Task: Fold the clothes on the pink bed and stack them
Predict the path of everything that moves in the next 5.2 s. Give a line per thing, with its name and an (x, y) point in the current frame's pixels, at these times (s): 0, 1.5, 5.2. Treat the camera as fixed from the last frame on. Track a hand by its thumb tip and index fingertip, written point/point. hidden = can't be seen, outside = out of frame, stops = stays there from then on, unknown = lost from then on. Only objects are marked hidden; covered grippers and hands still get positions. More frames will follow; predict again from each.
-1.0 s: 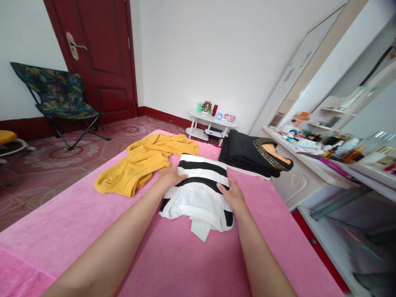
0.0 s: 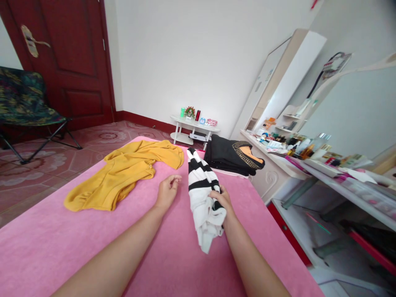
left hand: (178, 180)/(183, 179) (185, 186)/(189, 187) unknown

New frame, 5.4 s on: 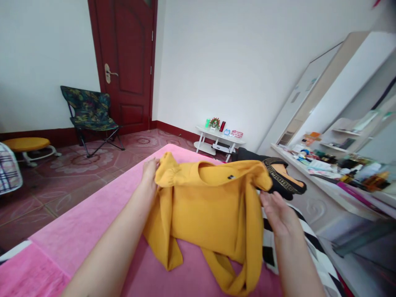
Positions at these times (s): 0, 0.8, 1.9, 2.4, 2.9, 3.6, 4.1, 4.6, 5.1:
yellow long-sleeved dress: hidden (207, 208) (199, 207) (196, 207) (194, 207) (192, 208) (189, 205) stops

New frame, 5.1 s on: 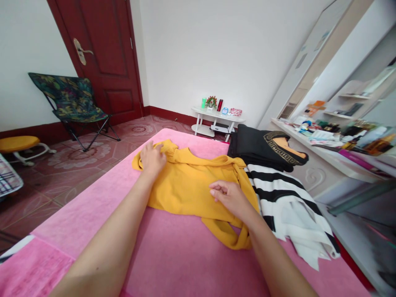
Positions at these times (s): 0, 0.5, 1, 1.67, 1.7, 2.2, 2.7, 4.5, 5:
yellow long-sleeved dress: (192, 184) (203, 187) (205, 189) (198, 189) (198, 189) (199, 189) (201, 188) (188, 211) (199, 212)
left hand: (166, 154)/(165, 147) (196, 176)/(194, 167) (196, 176)/(195, 167) (149, 213)/(158, 189) (144, 210)/(150, 186) (155, 196)/(159, 194) (155, 163)/(156, 165) (184, 163)/(184, 155) (196, 168)/(191, 159)
right hand: (212, 191)/(208, 189) (223, 239)/(217, 228) (300, 176)/(298, 167) (250, 232)/(248, 216) (249, 232)/(247, 215) (248, 209)/(244, 209) (247, 187)/(249, 186) (218, 175)/(214, 170) (221, 174)/(219, 169)

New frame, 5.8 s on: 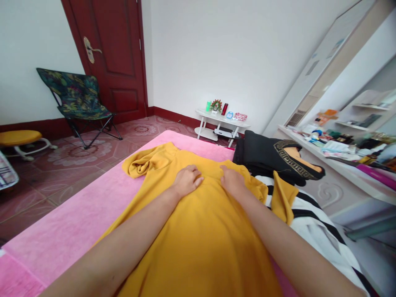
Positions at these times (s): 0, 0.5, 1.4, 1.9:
yellow long-sleeved dress: (201, 227) (198, 218) (191, 242) (181, 232)
left hand: (203, 178)/(201, 176) (204, 177)/(201, 167) (198, 192)/(195, 177) (165, 183)/(166, 178)

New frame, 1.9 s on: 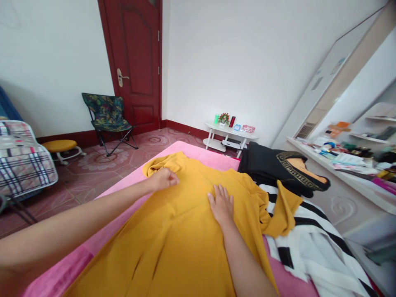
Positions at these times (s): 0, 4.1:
yellow long-sleeved dress: (189, 229) (198, 213)
left hand: (176, 184)/(178, 181) outside

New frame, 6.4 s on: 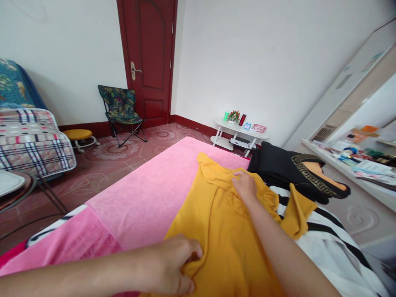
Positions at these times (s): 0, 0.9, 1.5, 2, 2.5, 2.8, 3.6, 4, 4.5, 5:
yellow long-sleeved dress: (223, 227) (214, 223) (222, 235) (222, 235) (222, 235) (222, 234) (223, 236) (224, 239) (222, 238) (225, 238)
left hand: (191, 296)/(200, 266) (209, 194)/(207, 183) (201, 189)/(204, 181) (212, 184)/(208, 173) (216, 176)/(212, 171) (211, 175)/(212, 172) (212, 177)/(212, 171) (216, 177)/(211, 170) unknown
right hand: (235, 179)/(234, 176) (206, 167)/(208, 161) (212, 230)/(194, 216) outside/(177, 284) (256, 203)/(246, 195) (262, 196)/(262, 197) (277, 184)/(278, 187) (321, 199)/(318, 193) (297, 202)/(285, 196) (302, 194)/(300, 194)

